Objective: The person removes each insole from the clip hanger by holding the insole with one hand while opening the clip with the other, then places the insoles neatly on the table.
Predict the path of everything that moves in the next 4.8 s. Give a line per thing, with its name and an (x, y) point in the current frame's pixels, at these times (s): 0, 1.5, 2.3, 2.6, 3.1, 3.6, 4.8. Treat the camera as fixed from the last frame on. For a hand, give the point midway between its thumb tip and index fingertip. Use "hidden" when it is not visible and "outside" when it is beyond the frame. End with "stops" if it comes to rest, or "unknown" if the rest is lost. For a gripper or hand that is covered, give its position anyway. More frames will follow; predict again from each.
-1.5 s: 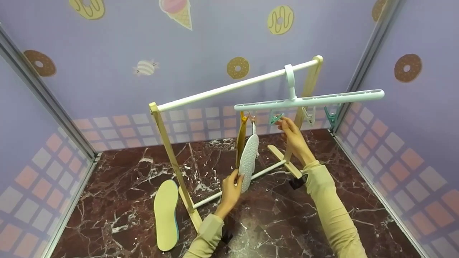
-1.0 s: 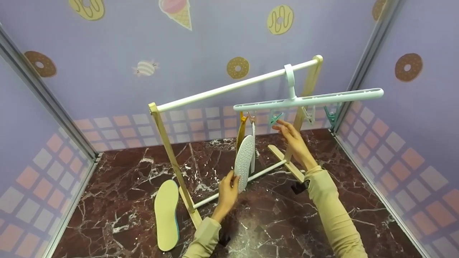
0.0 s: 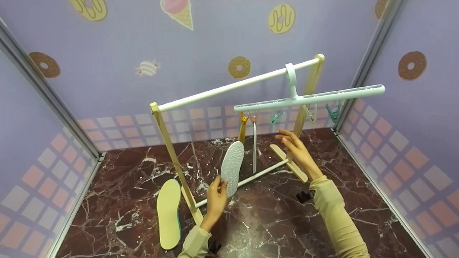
white textured insole: (232, 168) (215, 171) (204, 176) (199, 179) (188, 185) (171, 190) (162, 185)
left hand: (224, 176) (208, 179) (198, 185) (193, 186) (183, 190) (166, 194) (156, 194)
right hand: (278, 132) (276, 152) (273, 159) (272, 161) (272, 162) stops

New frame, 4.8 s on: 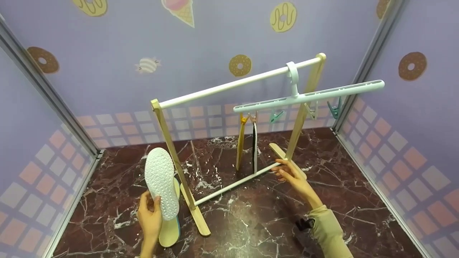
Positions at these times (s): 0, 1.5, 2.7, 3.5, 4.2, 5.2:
white textured insole: (161, 183) (171, 199) (169, 210) stops
left hand: (155, 191) (164, 196) (157, 206) (157, 207) (157, 209) (165, 191)

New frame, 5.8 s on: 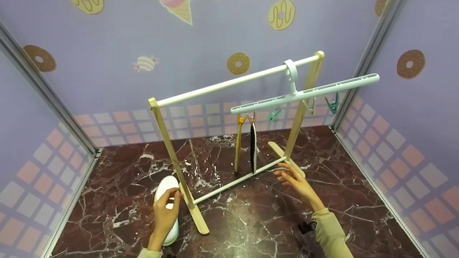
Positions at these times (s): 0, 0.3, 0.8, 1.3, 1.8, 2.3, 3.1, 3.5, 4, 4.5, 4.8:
left hand: (177, 188) (190, 185) (205, 176) (217, 165) (231, 156) (238, 151) (247, 154) (251, 151) (251, 150) (253, 147) (253, 144)
right hand: (277, 166) (277, 165) (275, 163) (273, 160) (271, 155) (273, 150) (267, 138) (264, 133) (263, 128) (262, 122) (260, 120)

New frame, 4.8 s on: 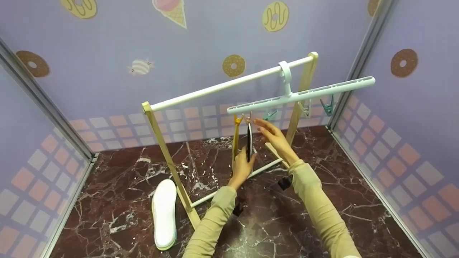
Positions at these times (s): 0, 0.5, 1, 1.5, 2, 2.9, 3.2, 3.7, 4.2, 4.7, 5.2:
white textured insole: (249, 147) (250, 146) (251, 147) (254, 153) (256, 155) (257, 158) (257, 158) (259, 160) (259, 160) stops
left hand: (250, 146) (248, 142) (249, 146) (250, 151) (250, 152) (251, 155) (251, 154) (252, 158) stops
right hand: (256, 122) (253, 116) (253, 111) (251, 110) (250, 110) (249, 116) (249, 116) (252, 117) stops

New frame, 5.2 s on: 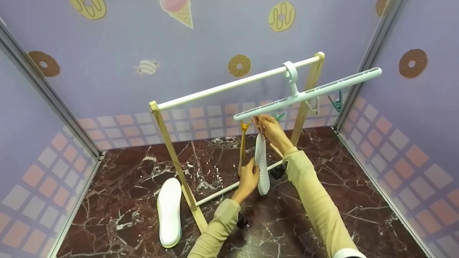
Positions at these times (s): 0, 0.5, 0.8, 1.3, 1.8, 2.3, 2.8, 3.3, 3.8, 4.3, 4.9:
white textured insole: (262, 163) (259, 164) (257, 164) (253, 165) (251, 165) (249, 166) (246, 169) (242, 174) (240, 176) (237, 179) (229, 181)
pale blue clip hanger: (308, 95) (305, 92) (301, 95) (300, 96) stops
left hand: (255, 160) (253, 162) (251, 163) (247, 162) (246, 165) (243, 167) (241, 169) (238, 176) (236, 176) (232, 179) (222, 180)
right hand: (257, 118) (255, 115) (252, 114) (250, 115) (252, 118) (255, 125) (258, 130) (262, 136) (263, 142) (265, 146) (267, 150)

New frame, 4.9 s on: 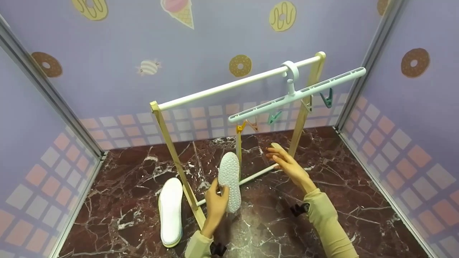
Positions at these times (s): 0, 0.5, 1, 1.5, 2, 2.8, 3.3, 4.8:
white textured insole: (229, 181) (222, 185) (212, 188) (203, 192) (191, 196) (174, 199) (161, 198) (169, 199)
left hand: (223, 180) (215, 185) (204, 186) (194, 188) (182, 190) (164, 195) (150, 196) (157, 187)
right hand: (267, 150) (267, 151) (268, 151) (269, 153) (269, 153) (272, 157) (273, 161) (275, 179)

